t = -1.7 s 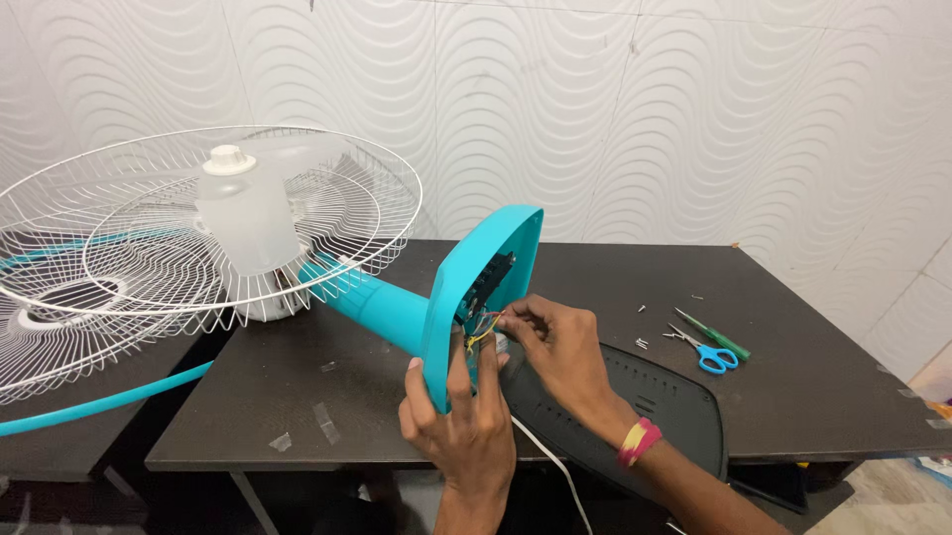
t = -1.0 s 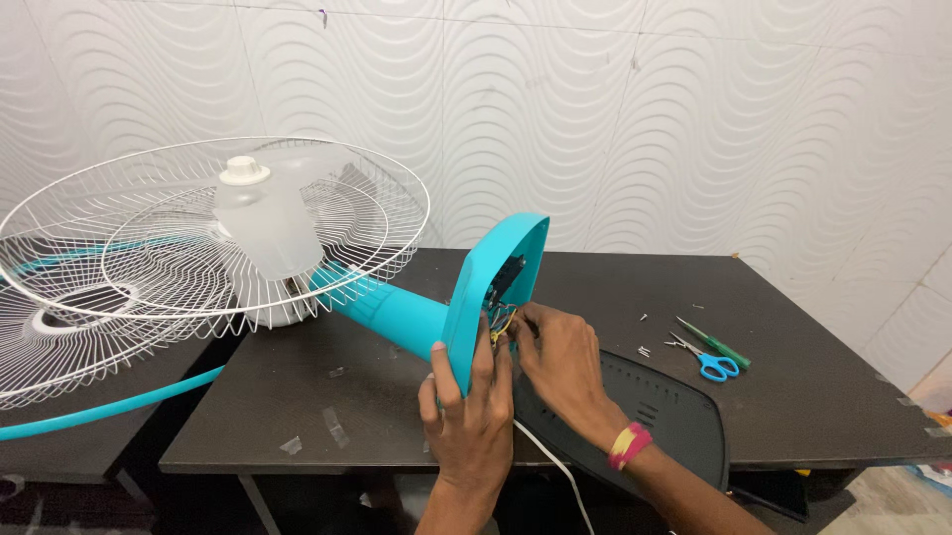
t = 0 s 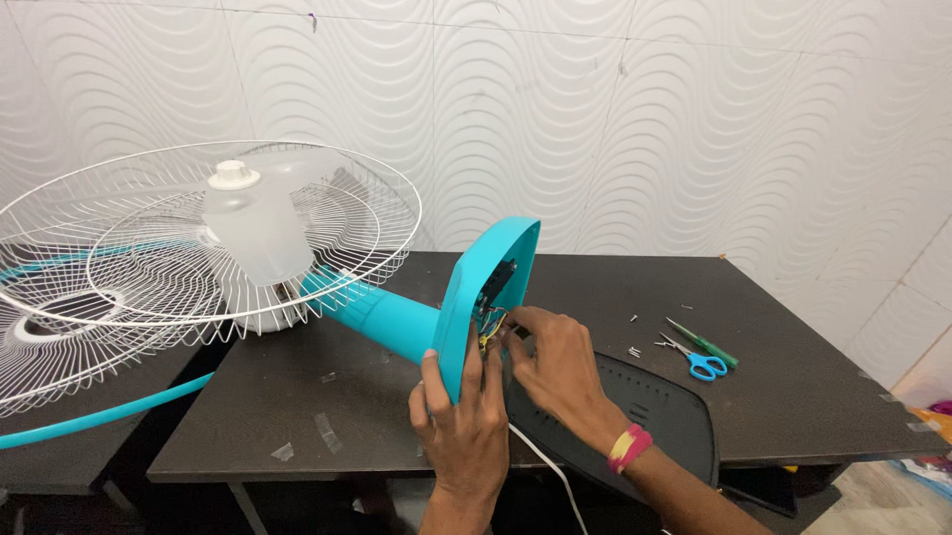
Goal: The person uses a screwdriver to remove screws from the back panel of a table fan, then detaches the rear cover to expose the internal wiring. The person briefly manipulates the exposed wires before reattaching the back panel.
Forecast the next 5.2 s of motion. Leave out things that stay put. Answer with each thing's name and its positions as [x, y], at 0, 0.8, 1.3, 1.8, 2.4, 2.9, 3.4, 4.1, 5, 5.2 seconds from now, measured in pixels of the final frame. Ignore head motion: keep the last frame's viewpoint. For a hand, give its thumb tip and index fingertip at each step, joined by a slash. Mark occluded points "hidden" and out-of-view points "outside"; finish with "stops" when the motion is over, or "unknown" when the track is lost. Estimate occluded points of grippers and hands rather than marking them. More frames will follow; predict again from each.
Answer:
green-handled screwdriver: [705, 343] [705, 343] [705, 343] [705, 343] [700, 343] [697, 342] [637, 332] [548, 356] stops
left hand: [484, 371]/[484, 352] [484, 372]/[481, 355] [483, 372]/[482, 352] [485, 371]/[483, 351] [487, 369]/[483, 349] [483, 367]/[483, 347] [481, 375]/[482, 351] [487, 376]/[482, 354] [488, 380]/[492, 353] [495, 387]/[509, 361]
right hand: [507, 334]/[506, 325] [507, 336]/[505, 327] [507, 336]/[504, 330] [505, 331]/[501, 333] [612, 309]/[619, 306] [713, 355]/[716, 349] [645, 340]/[643, 338] [550, 356]/[551, 362] [545, 354]/[549, 364] [536, 360]/[551, 356]

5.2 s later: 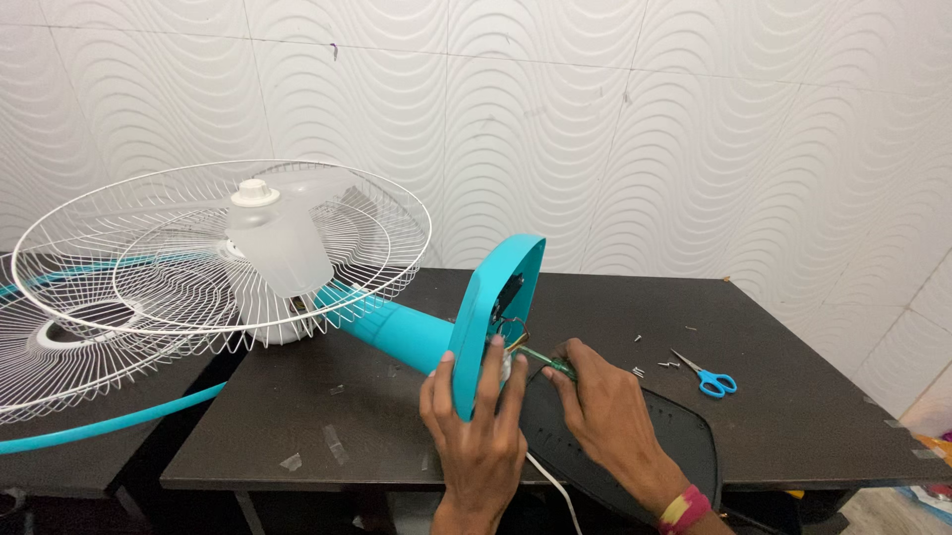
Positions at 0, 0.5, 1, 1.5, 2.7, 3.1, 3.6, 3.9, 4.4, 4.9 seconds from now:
green-handled screwdriver: [553, 364] [555, 354] [554, 348] [553, 350] [545, 354] [549, 358] [638, 431] [699, 505] [706, 413] [717, 270]
black plastic base cover: [619, 440] [619, 440] [619, 440] [619, 440] [619, 440] [619, 440] [619, 440] [618, 438] [635, 392] [617, 354]
left hand: [506, 395]/[520, 369] [497, 383]/[449, 332] [495, 369]/[466, 346] [493, 369]/[465, 353] [485, 377]/[466, 356] [486, 375]/[463, 351] [494, 368]/[465, 344] [503, 361]/[470, 336] [508, 363]/[469, 334] [492, 373]/[459, 329]
right hand: [546, 369]/[560, 366] [551, 351]/[567, 367] [549, 334]/[558, 352] [550, 339]/[562, 360] [539, 345]/[557, 370] [544, 346]/[558, 359] [625, 431]/[632, 439] [690, 516]/[668, 502] [759, 432]/[735, 409] [684, 269]/[669, 268]

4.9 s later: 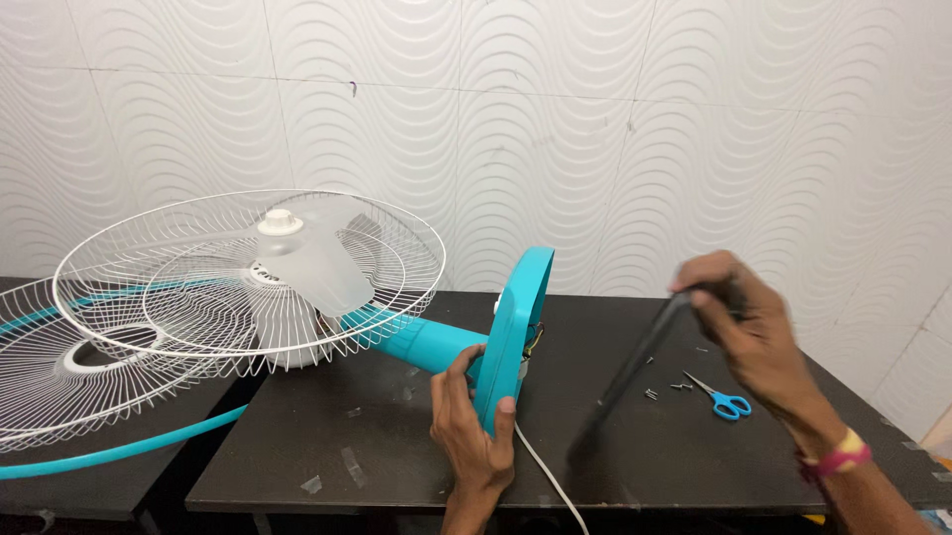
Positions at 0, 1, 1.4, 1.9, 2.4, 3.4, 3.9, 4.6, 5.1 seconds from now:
teal table fan with white grille: [399, 336] [400, 336] [401, 337] [381, 319] [390, 327] [392, 335] [394, 335] [384, 331] [383, 332]
green-handled screwdriver: [724, 294] [598, 318] [582, 330] [580, 304] [570, 332] [572, 300] [598, 322] [574, 313] [562, 269]
black plastic base cover: [631, 374] [544, 340] [537, 343] [491, 347] [501, 348] [504, 356] [517, 357] [500, 355] [500, 355]
left hand: [509, 393]/[476, 350] [520, 405]/[477, 347] [526, 401]/[476, 351] [486, 419]/[407, 408] [485, 415]/[433, 384] [523, 435]/[440, 383] [518, 441]/[435, 379] [495, 416]/[431, 383] [487, 418]/[431, 386]
right hand: [694, 292]/[680, 290] [570, 313]/[571, 281] [538, 341]/[554, 284] [526, 337]/[540, 250] [530, 351]/[542, 279] [531, 317]/[534, 265] [537, 337]/[564, 289] [539, 314]/[538, 263] [547, 261]/[536, 294]

